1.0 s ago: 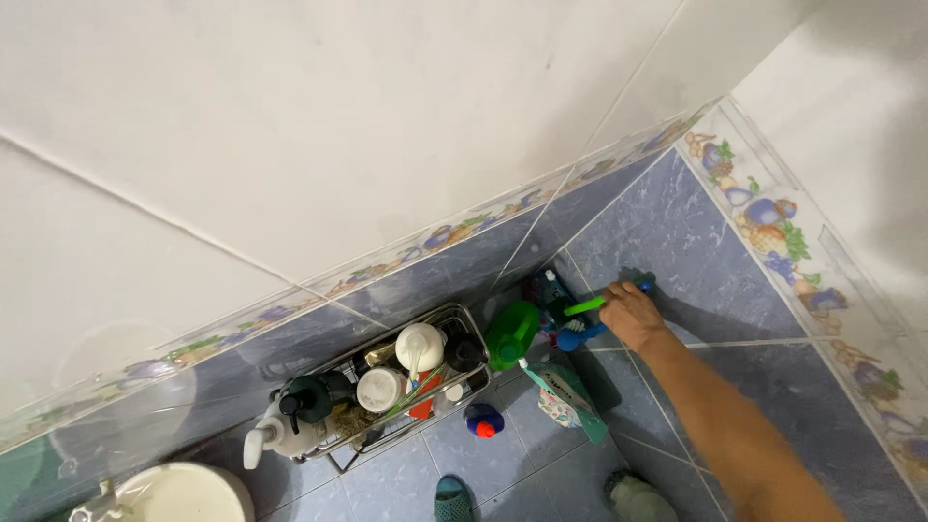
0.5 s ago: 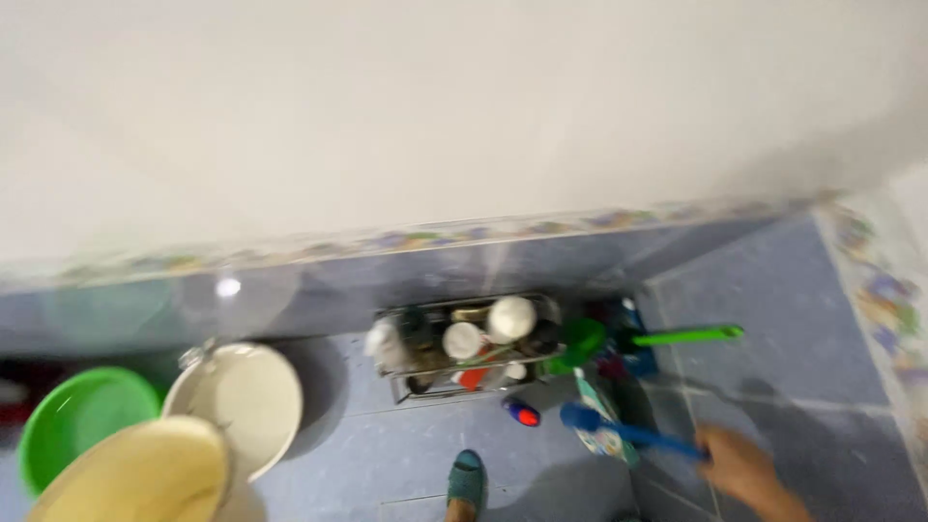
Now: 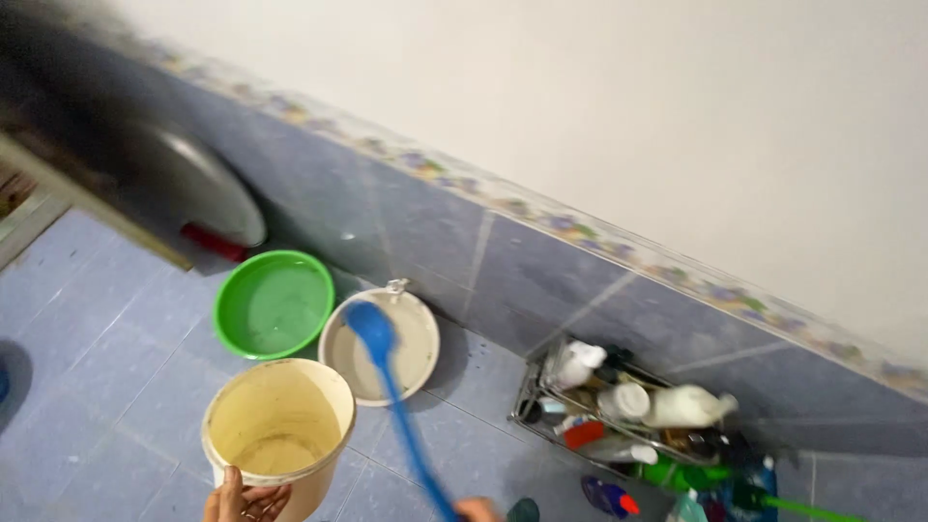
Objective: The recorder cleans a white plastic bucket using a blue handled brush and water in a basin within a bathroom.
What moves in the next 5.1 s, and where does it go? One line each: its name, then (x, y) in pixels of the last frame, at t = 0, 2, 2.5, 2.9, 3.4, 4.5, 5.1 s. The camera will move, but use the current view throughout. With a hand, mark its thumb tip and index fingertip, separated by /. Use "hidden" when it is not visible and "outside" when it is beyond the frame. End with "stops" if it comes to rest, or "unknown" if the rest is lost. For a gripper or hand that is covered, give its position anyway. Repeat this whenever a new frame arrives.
white plastic bucket: (278, 432) (81, 366) (137, 350) (143, 362) (147, 365) (129, 374) (146, 366)
blue long-handled brush: hidden (29, 392) (120, 364) (137, 369) stops
left hand: (227, 473)/(248, 478) (56, 393)/(57, 396) (133, 358)/(133, 363) (148, 362)/(144, 366) (149, 367)/(145, 373) stops

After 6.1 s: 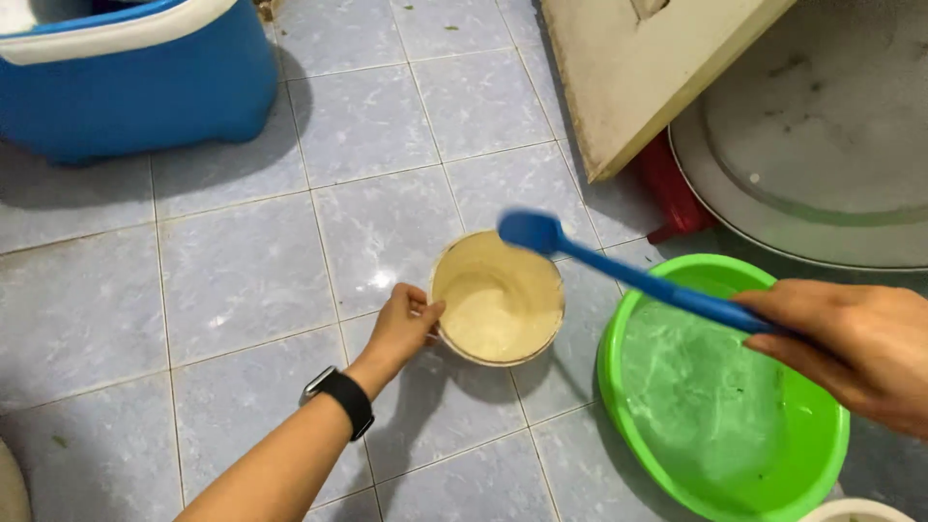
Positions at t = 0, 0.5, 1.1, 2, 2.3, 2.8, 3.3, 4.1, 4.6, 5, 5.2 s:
blue long-handled brush: (682, 296) (521, 259) (516, 274) (558, 318) (555, 270) (576, 286) (576, 295) (576, 298) (560, 303) (561, 348) (578, 303)
left hand: (440, 303)/(425, 300) (444, 305)/(432, 292) (445, 302)/(433, 288) (447, 299)/(436, 287) (447, 299)/(436, 287) (447, 299)/(436, 287) (448, 298)/(437, 287) (449, 301)/(439, 289) (449, 300)/(438, 287) (446, 302)/(427, 298) (468, 330)/(452, 332)
right hand: (742, 343)/(716, 298) (540, 276)/(505, 268) (530, 285)/(501, 277) (550, 325)/(553, 314) (552, 289)/(563, 281) (573, 299)/(584, 297) (564, 307)/(571, 298) (575, 318)/(583, 310) (583, 317)/(564, 304) (557, 358)/(561, 351) (589, 316)/(591, 310)

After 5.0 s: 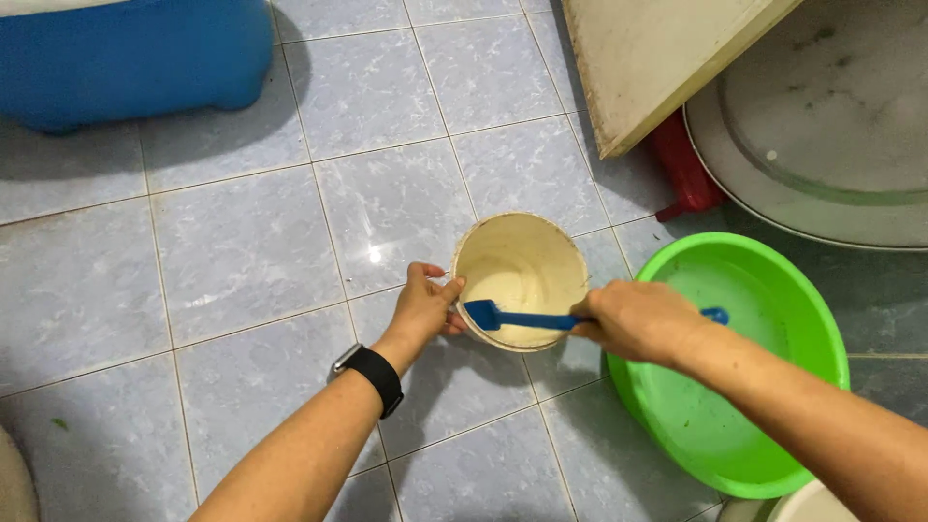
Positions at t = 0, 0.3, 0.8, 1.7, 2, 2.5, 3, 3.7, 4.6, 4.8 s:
white plastic bucket: (521, 281) (523, 274) (445, 222) (410, 203) (415, 200) (422, 194) (420, 196) (428, 187) (436, 206) (436, 207)
blue long-handled brush: (583, 323) (598, 279) (502, 290) (445, 313) (466, 343) (469, 329) (447, 291) (465, 273) (476, 293) (473, 320)
left hand: (460, 278)/(440, 274) (483, 306)/(466, 308) (448, 248)/(433, 231) (427, 266)/(409, 249) (442, 257)/(424, 241) (453, 248)/(435, 232) (455, 248)/(440, 230) (440, 255)/(424, 239) (419, 283)/(406, 264) (423, 283)/(410, 264)
right hand: (580, 334)/(583, 326) (610, 291)/(611, 285) (515, 311)/(524, 312) (473, 330)/(485, 359) (491, 366)/(498, 388) (496, 355)/(504, 383) (475, 302)/(483, 310) (476, 277)/(490, 304) (485, 320)/(488, 327) (495, 340)/(499, 365)

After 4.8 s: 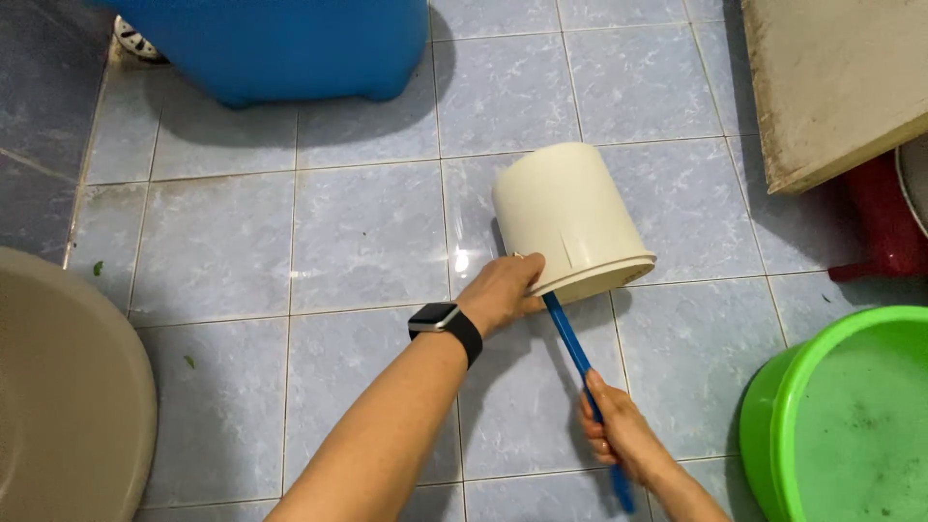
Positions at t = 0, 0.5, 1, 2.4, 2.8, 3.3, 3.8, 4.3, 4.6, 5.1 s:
white plastic bucket: (570, 223) (576, 219) (574, 217) (540, 213) (576, 215) (579, 215) (581, 212) (576, 220) (571, 215) (576, 210)
blue long-handled brush: (576, 352) (559, 360) (564, 400) (586, 310) (563, 345) (558, 363) (560, 396) (572, 398) (627, 368) (579, 385)
left hand: (539, 303)/(529, 279) (539, 300)/(531, 279) (533, 299)/(525, 280) (551, 258)/(555, 242) (570, 292)/(563, 267) (555, 291)/(546, 268) (557, 290)/(544, 267) (544, 298)/(533, 277) (541, 292)/(532, 274) (547, 289)/(539, 269)
right hand: (599, 380)/(597, 409) (585, 393)/(575, 422) (592, 436)/(578, 461) (595, 338)/(616, 351) (582, 354)/(580, 396) (580, 391)/(574, 430) (582, 416)/(575, 458) (592, 431)/(587, 469) (627, 399)/(636, 428) (601, 407)/(601, 450)

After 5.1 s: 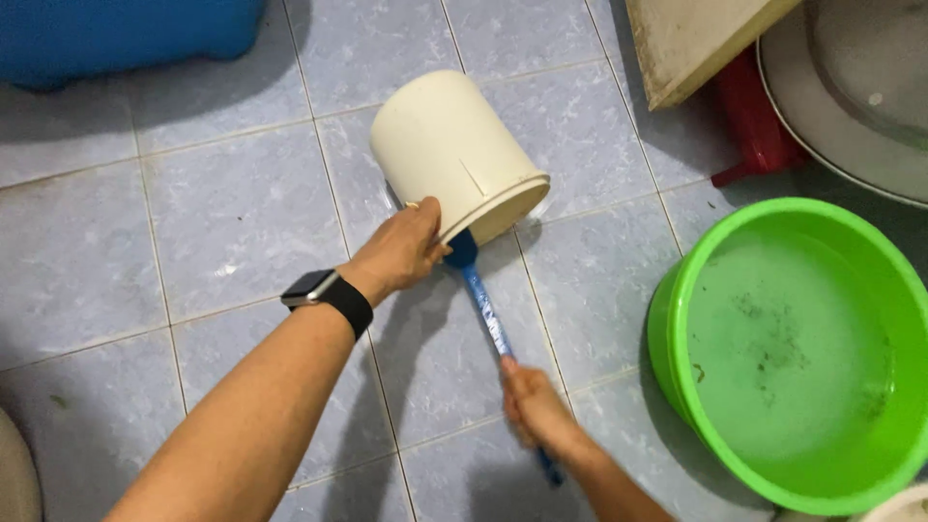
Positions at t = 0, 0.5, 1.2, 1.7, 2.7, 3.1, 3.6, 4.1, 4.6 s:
white plastic bucket: (457, 160) (456, 166) (456, 167) (465, 170) (443, 179) (442, 176) (446, 169) (495, 167) (551, 219)
blue long-handled brush: (499, 336) (524, 333) (484, 322) (487, 274) (458, 284) (475, 320) (514, 361) (546, 452) (546, 452)
left hand: (444, 248)/(430, 228) (437, 252)/(424, 235) (432, 256)/(423, 238) (442, 259)/(431, 238) (429, 264)/(416, 242) (431, 261)/(413, 241) (443, 258)/(420, 241) (517, 222)/(491, 209) (567, 251)/(536, 245)
right hand: (522, 353)/(528, 394) (523, 358)/(524, 395) (496, 340)/(500, 388) (497, 281)/(507, 311) (463, 307)/(463, 355) (492, 345)/(492, 380) (524, 390)/(536, 408) (751, 386)/(714, 405) (753, 288)/(696, 276)

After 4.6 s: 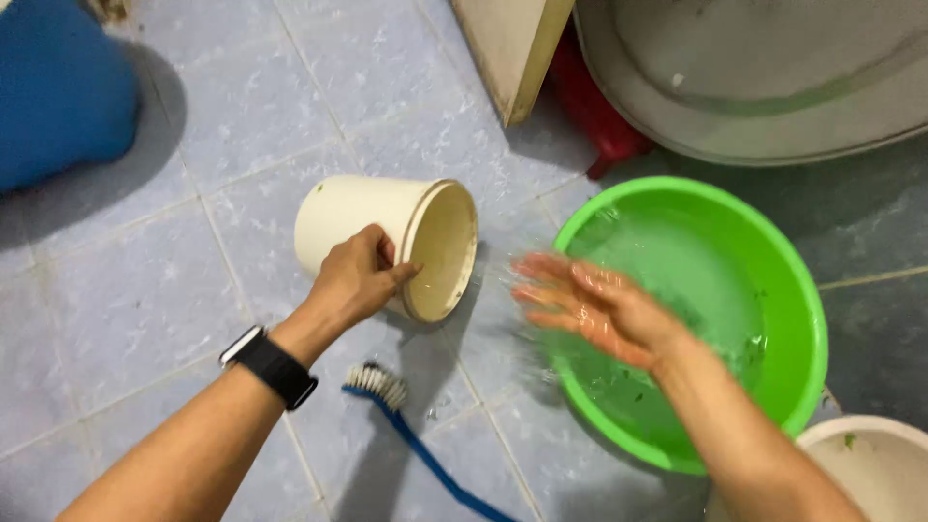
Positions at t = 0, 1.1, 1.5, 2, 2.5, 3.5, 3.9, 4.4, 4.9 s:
white plastic bucket: (389, 242) (356, 287) (379, 288) (319, 287) (280, 256) (301, 267) (285, 260) (292, 246) (287, 243)
blue long-handled brush: (428, 458) (428, 458) (428, 458) (452, 443) (540, 323) (378, 367) (422, 343) (376, 361) (408, 305)
left hand: (411, 268)/(381, 268) (341, 331)/(349, 299) (380, 348)/(405, 314) (308, 314)/(312, 283) (250, 316)/(264, 300) (224, 306)/(234, 289) (210, 300)/(218, 283) (214, 295)/(215, 277) (224, 297)/(226, 278)
right hand: (588, 266)/(548, 264) (666, 313)/(642, 327) (526, 291)/(507, 283) (491, 486)/(484, 456) (564, 349)/(569, 358) (421, 375)/(437, 389) (436, 379)/(448, 405) (408, 383)/(437, 409) (448, 318)/(469, 353)

